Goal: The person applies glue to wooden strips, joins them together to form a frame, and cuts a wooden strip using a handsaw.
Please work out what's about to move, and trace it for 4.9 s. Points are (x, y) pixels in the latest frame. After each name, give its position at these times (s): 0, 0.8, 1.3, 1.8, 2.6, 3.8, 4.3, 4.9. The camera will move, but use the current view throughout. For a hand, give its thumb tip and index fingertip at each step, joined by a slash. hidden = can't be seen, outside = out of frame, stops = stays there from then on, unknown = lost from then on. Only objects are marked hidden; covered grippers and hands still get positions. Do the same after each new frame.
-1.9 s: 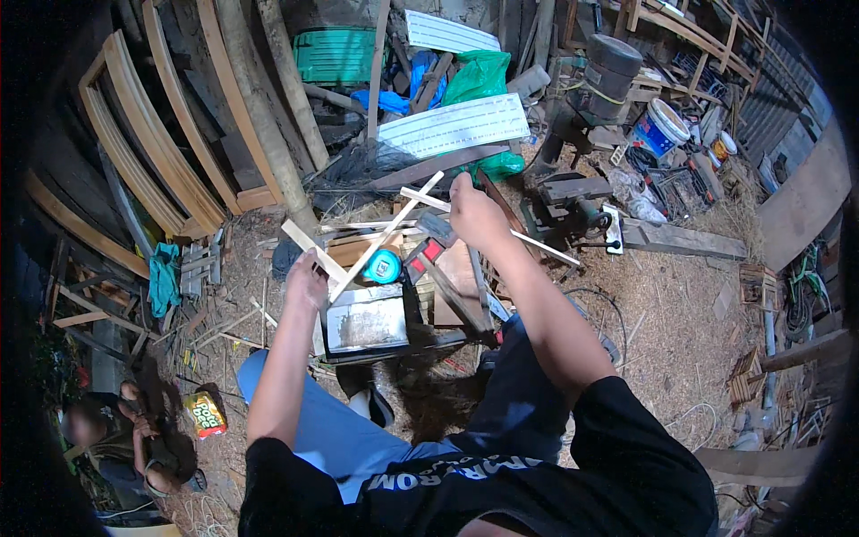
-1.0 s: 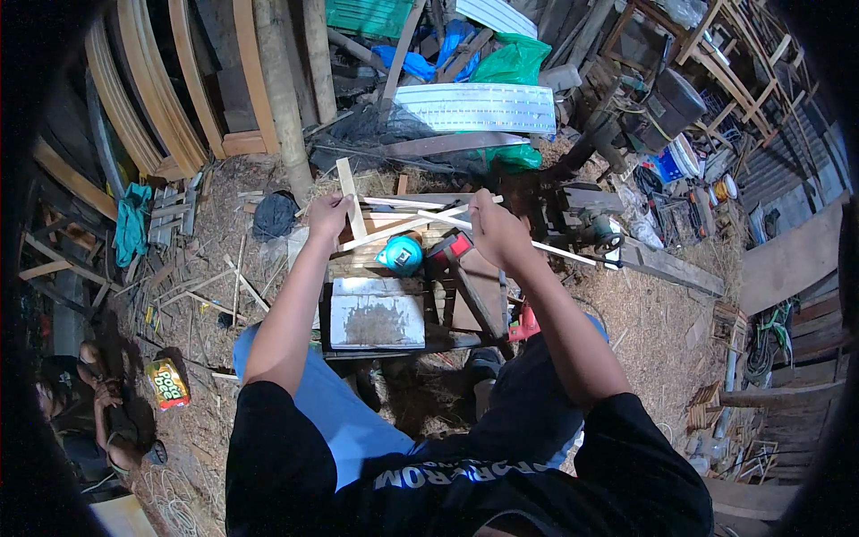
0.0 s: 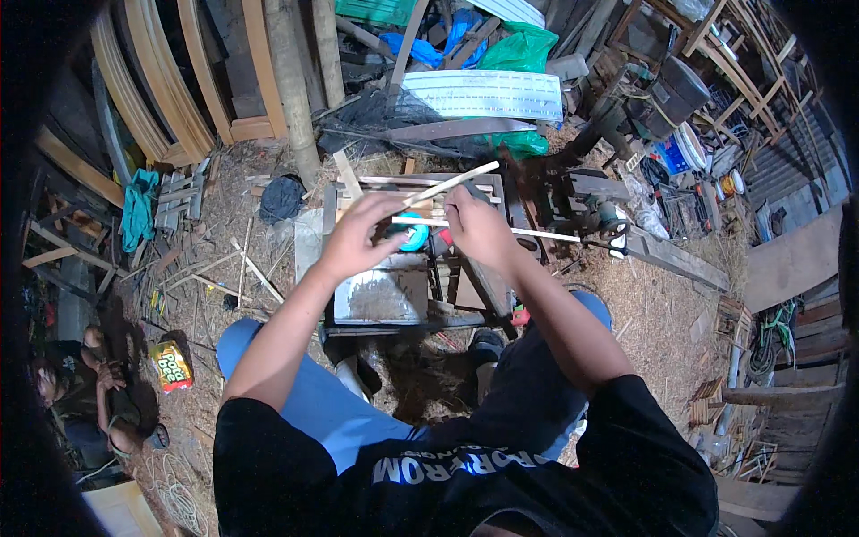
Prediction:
thin wooden strip: (486, 228) (443, 283) (447, 288) (446, 287) (446, 287) (453, 284) (450, 281) (458, 280)
left hand: (401, 229)/(401, 206) (376, 308)/(380, 293) (380, 300)/(376, 294) (381, 302)/(377, 295) (381, 302)/(375, 294) (393, 295)/(388, 293) (389, 296)/(385, 293) (384, 295)/(379, 292)
right hand: (450, 205)/(452, 198) (425, 273)/(425, 268) (400, 284)/(402, 280) (398, 287)/(401, 283) (398, 289)/(401, 286) (398, 294)/(398, 291) (484, 289)/(495, 281) (491, 299)/(502, 287)

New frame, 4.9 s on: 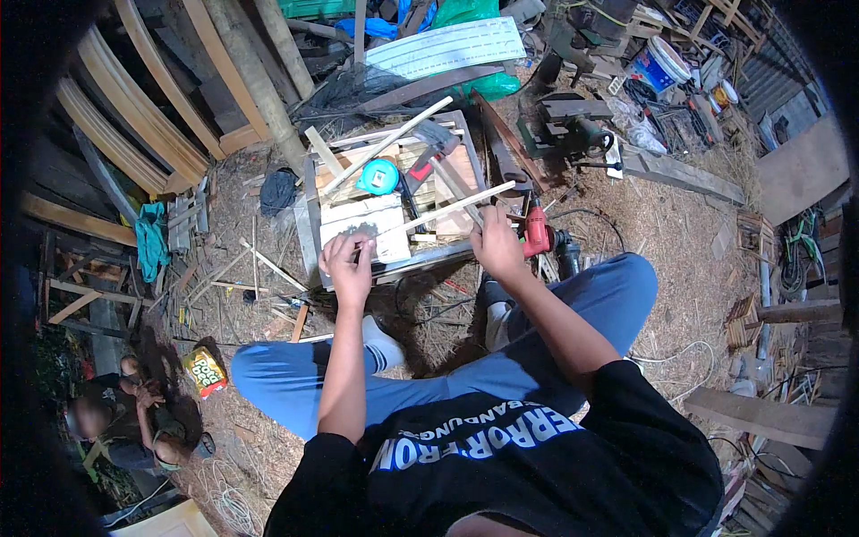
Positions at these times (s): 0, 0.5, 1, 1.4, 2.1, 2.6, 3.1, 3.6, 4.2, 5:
wooden-handled hammer: (456, 188) (548, 181) (443, 168) (377, 194) (381, 190) (378, 193) stops
right hand: (476, 226)/(485, 212) (541, 211)/(548, 213) (449, 212)/(466, 196) (413, 230)/(421, 212) stops

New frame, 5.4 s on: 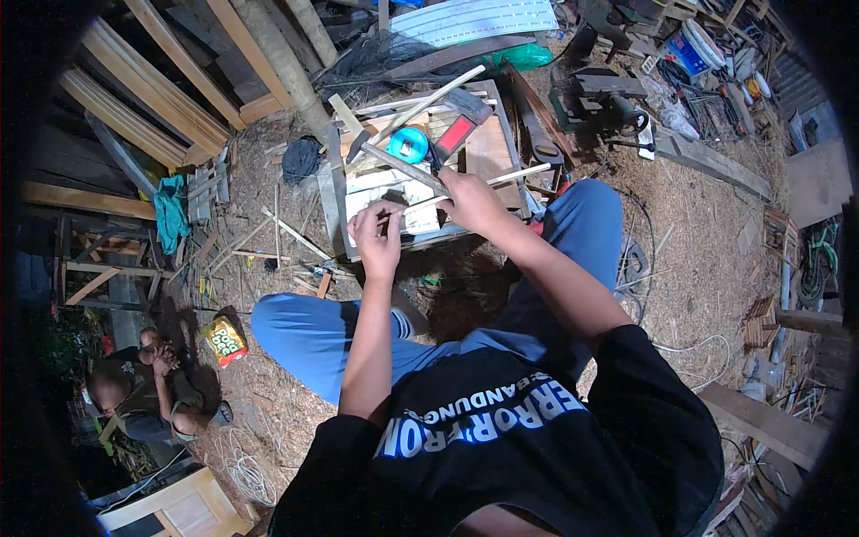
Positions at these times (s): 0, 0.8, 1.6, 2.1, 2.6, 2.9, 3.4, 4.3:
wooden-handled hammer: (400, 165) (444, 194) (447, 222) (445, 229) stops
right hand: (440, 200)/(447, 180) (469, 227)/(465, 240) (475, 263)/(483, 298) stops

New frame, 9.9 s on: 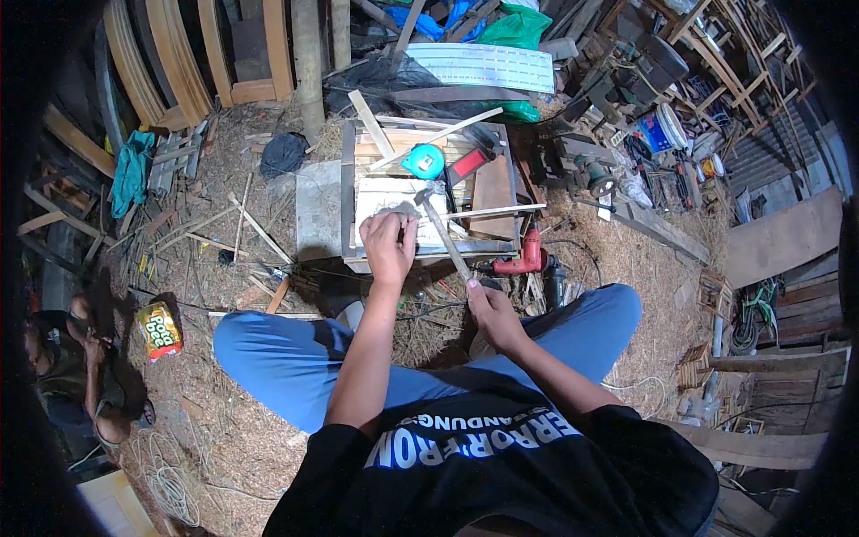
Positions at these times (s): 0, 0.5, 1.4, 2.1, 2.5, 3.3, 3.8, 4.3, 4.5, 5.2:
wooden-handled hammer: (447, 238) (462, 231) (460, 243) (452, 186) (431, 173) (463, 213) (459, 248) (468, 247) (460, 252) (457, 251)
left hand: (414, 219)/(403, 223) (411, 221)/(402, 221) (412, 224)/(411, 216) (409, 226)/(408, 218) (413, 225)/(412, 215) (413, 223)/(412, 216) (420, 224)/(418, 214) stops
right hand: (469, 279)/(469, 307) (483, 270)/(482, 302) (481, 283)/(482, 313) (454, 228)/(457, 222) (434, 214)/(440, 211) (471, 259)/(466, 280) (488, 290)/(479, 320) (485, 293)/(477, 325) (477, 293)/(472, 328) (478, 290)/(471, 322)

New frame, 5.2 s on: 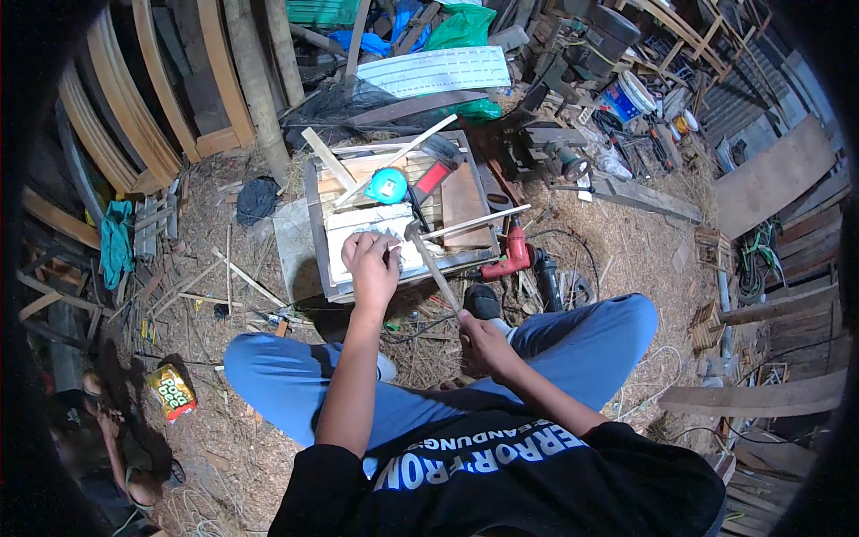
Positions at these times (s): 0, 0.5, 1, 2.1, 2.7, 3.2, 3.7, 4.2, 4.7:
wooden-handled hammer: (435, 270) (438, 263) (434, 266) (439, 265) (435, 248) (438, 246) (438, 247) (434, 247) (430, 272)
right hand: (463, 305)/(462, 337) (464, 301)/(467, 333) (461, 303)/(466, 336) (465, 300)/(475, 332) (463, 294)/(470, 327) (464, 295)/(471, 322) (464, 292)/(469, 320) (461, 293)/(468, 324) (457, 312)/(468, 328)

